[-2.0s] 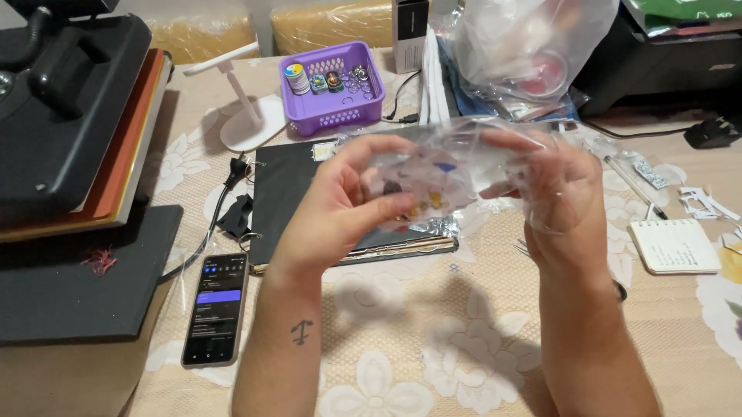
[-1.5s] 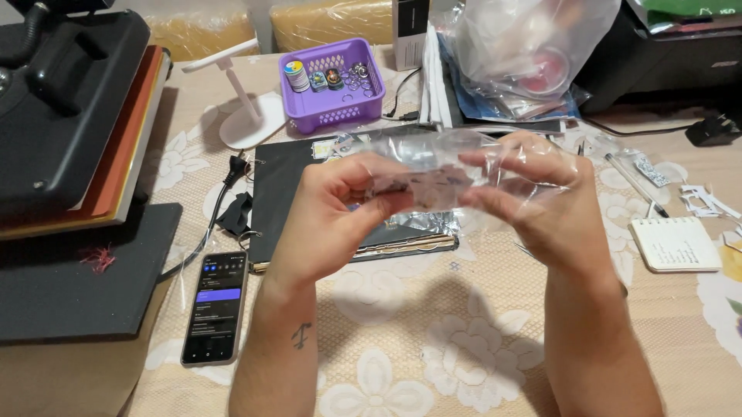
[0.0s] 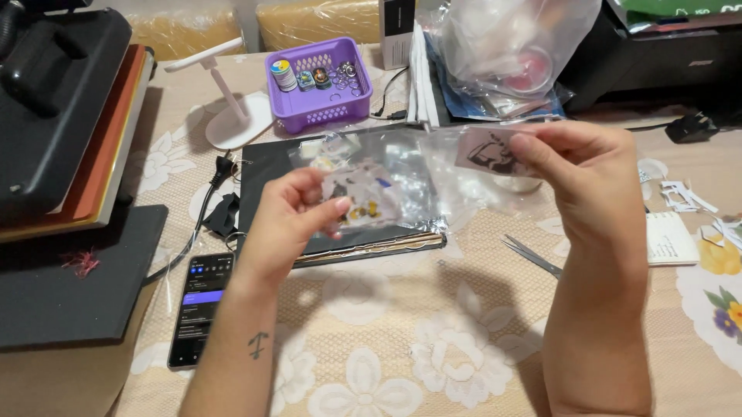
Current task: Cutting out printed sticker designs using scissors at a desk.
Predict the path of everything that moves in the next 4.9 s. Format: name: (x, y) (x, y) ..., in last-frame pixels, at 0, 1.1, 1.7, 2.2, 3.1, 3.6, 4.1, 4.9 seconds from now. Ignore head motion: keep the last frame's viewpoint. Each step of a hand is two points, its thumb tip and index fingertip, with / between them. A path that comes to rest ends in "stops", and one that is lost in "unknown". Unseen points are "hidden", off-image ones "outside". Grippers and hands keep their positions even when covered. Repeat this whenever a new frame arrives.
clear plastic bag of stickers: (383, 191) (399, 288) stops
black-and-white singer sticker: (492, 152) (399, 239) (395, 231) (427, 166) (422, 200) (435, 194) (396, 176) (388, 176)
black-handled scissors: (552, 269) (555, 269) (567, 281) (520, 177) (555, 188) (567, 186) (453, 221) (447, 219)
left hand: (350, 205)/(345, 186) (407, 246)/(412, 238) (398, 233)/(386, 248) (433, 176)/(430, 177) (432, 204)/(434, 192) (457, 206)/(460, 186) (418, 190)/(412, 201) (409, 193)/(407, 186)
right hand: (513, 140)/(512, 130) (568, 270)/(561, 256) (586, 309)/(571, 281) (463, 208)/(480, 185) (472, 214)/(511, 206) (484, 206)/(524, 209) (405, 260)/(430, 261) (403, 262)/(427, 264)

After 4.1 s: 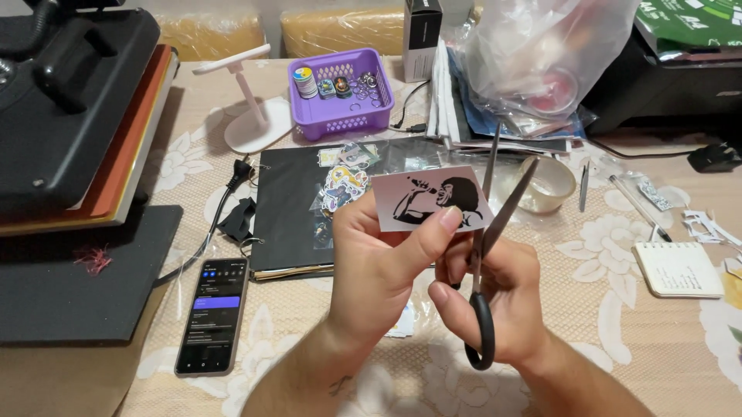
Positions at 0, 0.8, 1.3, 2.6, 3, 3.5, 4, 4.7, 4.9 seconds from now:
black-and-white singer sticker: (431, 199) (422, 198) (420, 202) (415, 209) (417, 209) (424, 213) (428, 211) (427, 203) (425, 198)
black-handled scissors: (481, 246) (474, 243) (471, 245) (467, 256) (468, 257) (474, 250) (477, 243) (478, 238) (478, 236)
left hand: (455, 215)/(446, 225) (444, 217)/(441, 209) (443, 222)/(427, 224) (437, 230)/(423, 233) (438, 235)/(431, 233) (447, 231)/(438, 234) (452, 229)/(436, 242) (448, 222)/(430, 227) (446, 220)/(421, 230)
right hand: (432, 284)/(457, 286) (430, 286)/(453, 289) (427, 288)/(453, 289) (442, 298)/(460, 303) (444, 299)/(463, 306) (437, 290)/(457, 293) (437, 280)/(459, 284) stops

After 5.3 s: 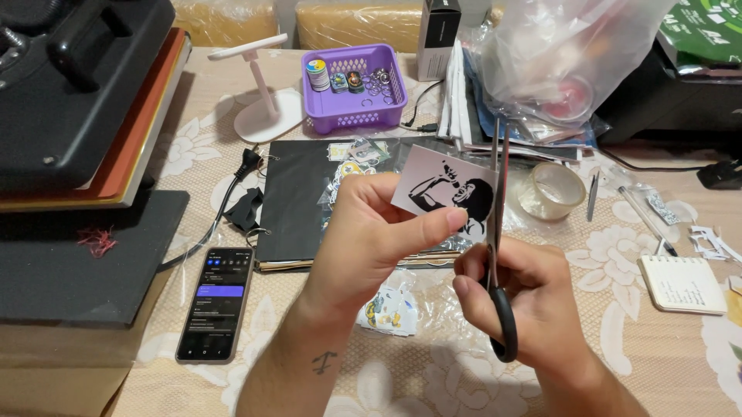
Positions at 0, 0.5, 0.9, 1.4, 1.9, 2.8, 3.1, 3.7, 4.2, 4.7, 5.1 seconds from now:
black-and-white singer sticker: (446, 192) (442, 184) (444, 177) (444, 186) (449, 188) (451, 188) (448, 185) (446, 174) (459, 167) (473, 185) (472, 187)
left hand: (462, 219)/(455, 212) (450, 211)/(448, 206) (450, 195)/(434, 214) (464, 201)/(462, 199) (474, 203)/(463, 219) (472, 203)/(465, 212) (468, 200)/(466, 194) (463, 194)/(463, 188) (475, 200)/(474, 207) (483, 212)/(456, 244) (485, 211)/(477, 231)
right hand: (455, 281)/(475, 292) (452, 282)/(472, 293) (451, 283)/(473, 293) (445, 281)/(469, 290) (446, 275)/(468, 284) (448, 273)/(470, 282) (451, 273)/(470, 283) (449, 279)/(465, 284) (453, 273)/(471, 281) (459, 268)/(483, 275) (458, 274)/(478, 278)

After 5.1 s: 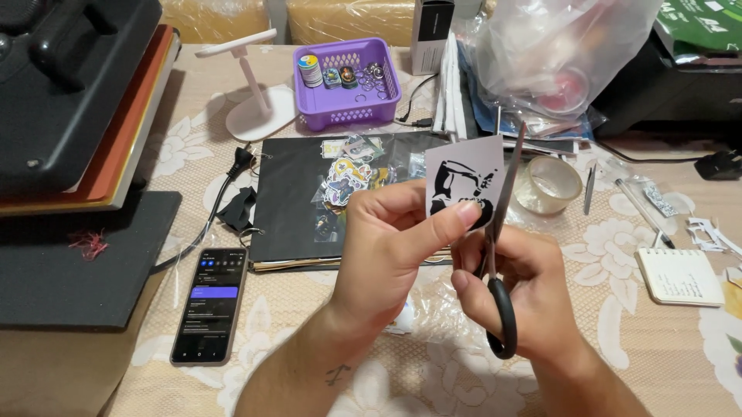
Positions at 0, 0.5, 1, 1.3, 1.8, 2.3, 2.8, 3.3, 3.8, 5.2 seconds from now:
black-and-white singer sticker: (464, 185) (466, 188) (467, 194) (465, 197) (464, 206) (467, 219) (469, 224) (467, 218) (467, 215) (480, 218)
black-handled scissors: (493, 236) (493, 237) (493, 242) (494, 247) (494, 253) (493, 260) (491, 265) (489, 257) (492, 252) (510, 232)
left hand: (477, 210)/(470, 230) (478, 215)/(472, 230) (476, 220)/(463, 237) (472, 223)/(433, 246) (468, 233)/(457, 238) (469, 248)/(451, 248) (470, 252)/(455, 248) (451, 214)/(450, 213) (451, 215)/(452, 210) (476, 227)/(475, 232)
right hand: (452, 273)/(472, 278) (454, 274)/(479, 279) (456, 277)/(483, 286) (463, 283)/(483, 290) (477, 298)/(493, 307) (474, 304)/(502, 312) (487, 317)/(509, 319) (469, 303)/(493, 307) (466, 298)/(487, 304) (473, 277)/(493, 284)

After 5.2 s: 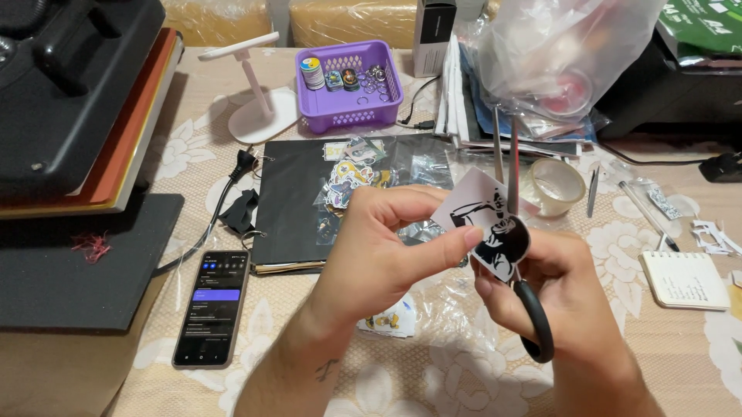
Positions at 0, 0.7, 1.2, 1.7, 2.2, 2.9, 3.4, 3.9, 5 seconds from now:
black-and-white singer sticker: (483, 222) (480, 213) (463, 206) (461, 179) (469, 190) (462, 181) (460, 184) (470, 194) (474, 191)
black-handled scissors: (514, 236) (513, 229) (507, 235) (506, 230) (509, 229) (492, 242) (482, 250) (487, 248) (507, 231)
left hand: (479, 232)/(478, 237) (470, 222)/(472, 217) (451, 206)/(449, 206) (477, 206)/(474, 196) (480, 209)/(477, 218) (457, 192)/(457, 192) (452, 189)/(454, 191) (462, 200)/(465, 195) (477, 211)/(475, 205)
right hand: (476, 282)/(497, 288) (478, 279)/(483, 276) (474, 282)/(493, 293) (464, 278)/(480, 283) (464, 273)/(483, 272) (459, 284)/(481, 292) (457, 293)/(479, 302) (456, 290)/(479, 295) (466, 278)/(486, 286)

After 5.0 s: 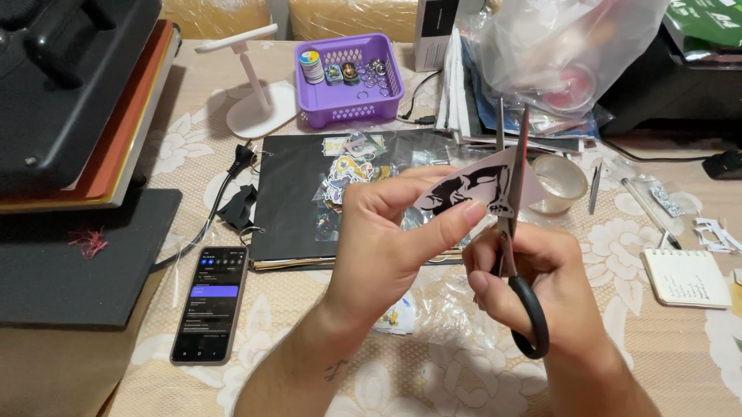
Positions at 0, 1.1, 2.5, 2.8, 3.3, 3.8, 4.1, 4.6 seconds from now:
black-and-white singer sticker: (475, 188) (473, 182) (426, 160) (418, 156) (438, 164) (448, 172) (450, 171) (458, 186)
black-handled scissors: (509, 228) (507, 224) (486, 241) (479, 245) (483, 237) (487, 234) (491, 234) (494, 235)
left hand: (478, 208)/(476, 202) (479, 203)/(477, 199) (420, 166)/(418, 169) (408, 159)/(396, 194) (457, 187)/(454, 200) (465, 193)/(462, 195) (469, 195)/(466, 187) (468, 194)/(472, 207)
right hand: (467, 277)/(487, 285) (463, 270)/(484, 276) (456, 283)/(473, 289) (454, 288)/(470, 295) (448, 279)/(468, 286) (453, 275)/(471, 279) (456, 276)/(474, 279) (460, 275)/(476, 278)

